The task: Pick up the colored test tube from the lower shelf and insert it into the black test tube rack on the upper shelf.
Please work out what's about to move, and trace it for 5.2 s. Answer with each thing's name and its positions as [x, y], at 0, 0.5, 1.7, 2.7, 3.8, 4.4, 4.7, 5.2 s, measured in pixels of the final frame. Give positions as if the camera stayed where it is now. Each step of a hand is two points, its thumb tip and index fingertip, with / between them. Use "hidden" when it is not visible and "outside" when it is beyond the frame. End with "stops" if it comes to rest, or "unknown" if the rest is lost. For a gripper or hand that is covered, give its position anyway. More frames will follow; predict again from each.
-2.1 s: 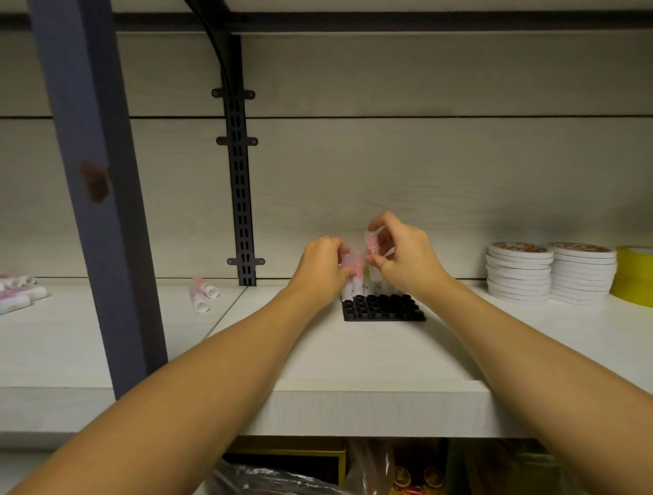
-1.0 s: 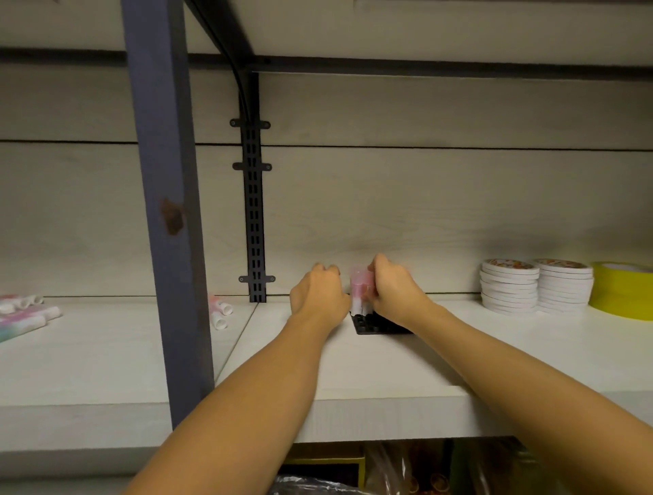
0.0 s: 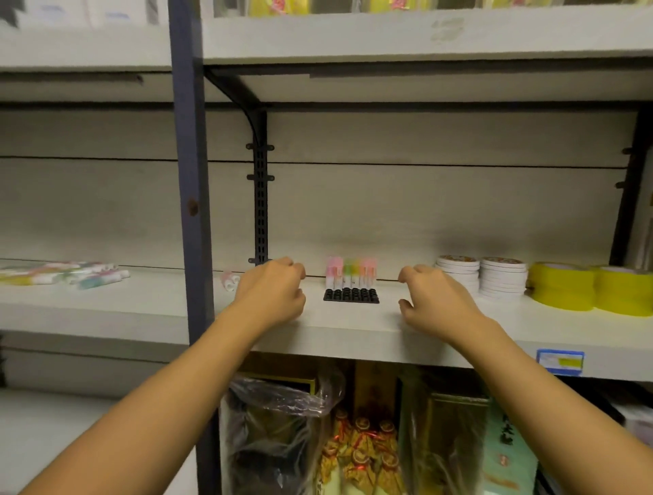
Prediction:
green test tube: hidden hidden hidden outside outside outside outside [26, 260]
yellow test tube: hidden hidden [9, 277] [9, 277] outside outside [18, 255] [82, 275]
left hand: [299, 284]/[302, 270] [219, 287]/[222, 272] outside outside outside outside outside [22, 266]/[34, 256]
right hand: [402, 297]/[403, 280] [346, 303]/[334, 283] [58, 298]/[65, 287] [27, 248]/[32, 236] outside outside [5, 260]/[1, 252] [62, 283]/[63, 267]

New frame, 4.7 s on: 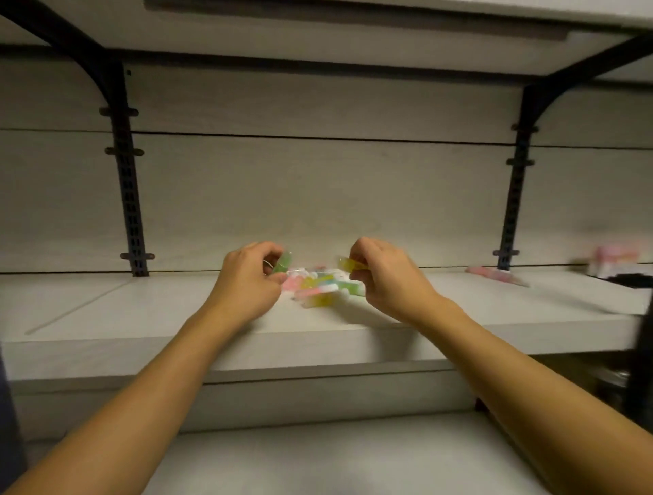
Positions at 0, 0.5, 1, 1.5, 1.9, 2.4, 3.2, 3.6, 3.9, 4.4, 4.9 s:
green test tube: [280, 265] [445, 271] outside outside outside outside outside [633, 229] [637, 237] [619, 259] [619, 261]
yellow test tube: [351, 265] [556, 284] outside outside outside outside outside [649, 222] [648, 225] [644, 233] [645, 240]
left hand: [282, 275]/[285, 258] [449, 279]/[455, 264] outside outside outside outside outside [646, 231]/[640, 213] [652, 237]/[642, 219] [636, 252]/[619, 239] [634, 250]/[618, 243]
right hand: [359, 272]/[357, 263] [560, 296]/[555, 276] outside outside outside outside outside outside [652, 231]/outside [647, 238]/[652, 231] [648, 238]/[651, 224]

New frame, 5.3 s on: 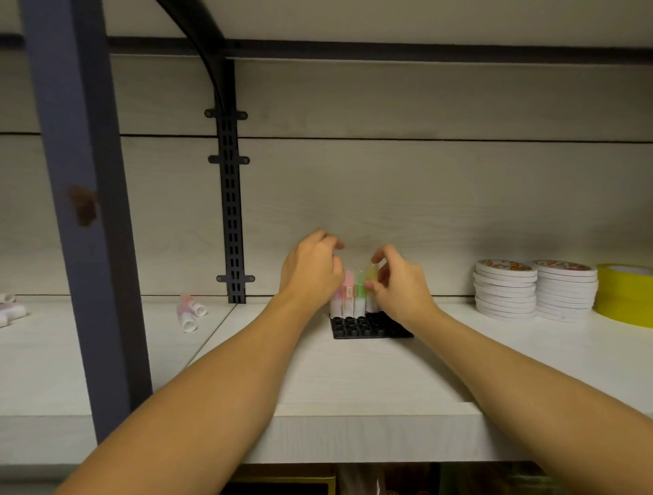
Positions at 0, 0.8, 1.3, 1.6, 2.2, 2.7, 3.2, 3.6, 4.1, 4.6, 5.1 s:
left hand: [329, 255]/[341, 245] [330, 266]/[338, 255] [333, 335]/[346, 327] [318, 376]/[322, 356] [46, 472]/[62, 448] outside outside outside outside outside outside
right hand: [369, 284]/[374, 267] [394, 284]/[400, 269] [463, 350]/[456, 327] [439, 390]/[428, 360] [204, 442]/[209, 390] [48, 392]/[83, 395] outside outside outside outside outside

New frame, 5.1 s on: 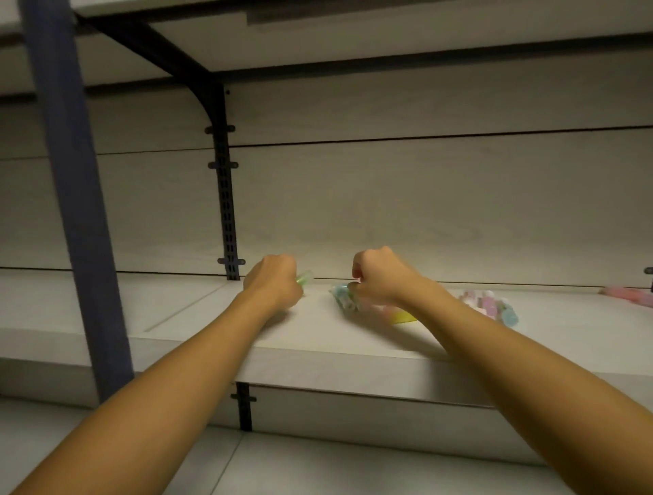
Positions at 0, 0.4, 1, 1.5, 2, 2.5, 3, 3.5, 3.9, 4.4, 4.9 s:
green test tube: [301, 281] [272, 276] [280, 280] [381, 275] [602, 292] outside outside outside outside outside outside
blue test tube: [344, 298] [337, 294] [332, 292] [467, 276] outside outside outside outside outside outside outside
left hand: [288, 287]/[290, 287] [258, 286]/[266, 279] [266, 291]/[274, 283] [374, 287]/[384, 275] [592, 309]/[609, 295] outside outside outside outside outside outside
right hand: [355, 285]/[364, 280] [341, 296]/[344, 291] [337, 299]/[340, 285] [484, 297]/[482, 279] outside outside outside outside outside outside outside

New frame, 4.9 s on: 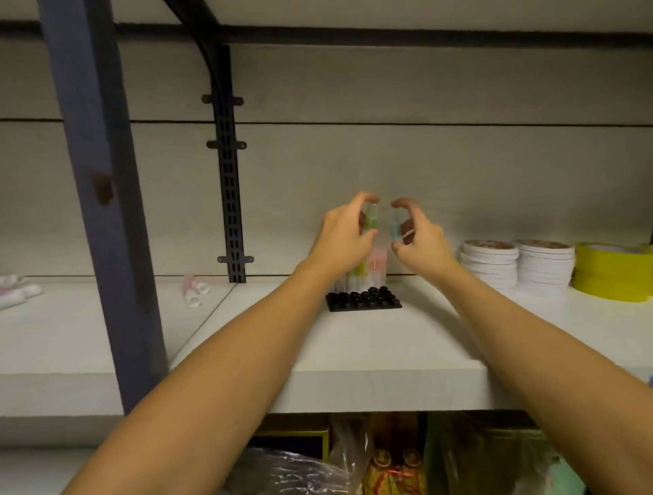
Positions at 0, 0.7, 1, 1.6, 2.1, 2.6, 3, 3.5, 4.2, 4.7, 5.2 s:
green test tube: [370, 223] [375, 264] [374, 267] [374, 270] [375, 274] [375, 274] [375, 274] [375, 274] hidden hidden hidden
blue test tube: [396, 230] [395, 237] [394, 238] [384, 265] [385, 271] [389, 276] [389, 276] [389, 276] hidden hidden hidden
left hand: [376, 231]/[379, 201] [378, 266]/[375, 242] [369, 262]/[372, 244] [362, 263]/[375, 245] [347, 256]/[361, 244] [305, 294]/[311, 275] [224, 313]/[229, 290] outside outside outside outside
right hand: [398, 246]/[392, 209] [390, 249]/[396, 220] [393, 251]/[395, 221] [379, 266]/[387, 252] [384, 267]/[389, 253] [410, 303]/[404, 280] [374, 326]/[368, 295] [47, 397]/[51, 327] outside outside outside

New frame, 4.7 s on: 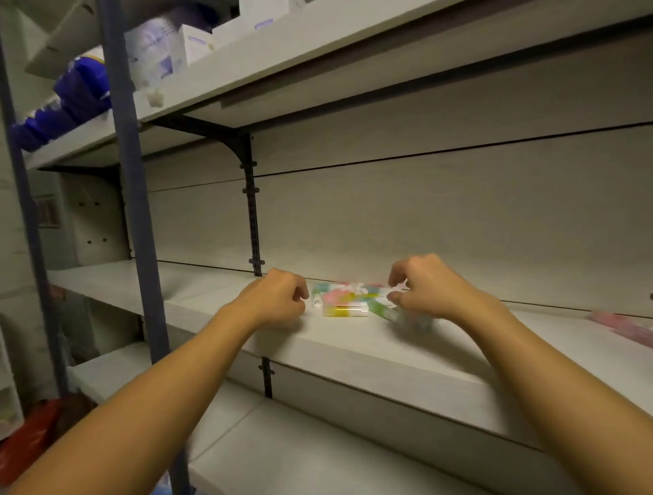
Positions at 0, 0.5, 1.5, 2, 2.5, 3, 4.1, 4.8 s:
green test tube: hidden [318, 298] [304, 299] [304, 272] [324, 259] [411, 280] hidden outside
yellow test tube: [346, 310] [346, 310] [343, 311] [339, 313] [367, 287] [531, 326] hidden hidden
left hand: [299, 301]/[307, 296] [310, 288]/[321, 284] [311, 300]/[308, 292] [309, 270]/[304, 267] [326, 260]/[322, 253] [412, 281]/[411, 272] unknown
right hand: [390, 294]/[389, 285] [348, 271]/[351, 264] [355, 306]/[353, 302] [345, 316]/[349, 309] [368, 284]/[372, 278] [521, 303]/[548, 297] unknown

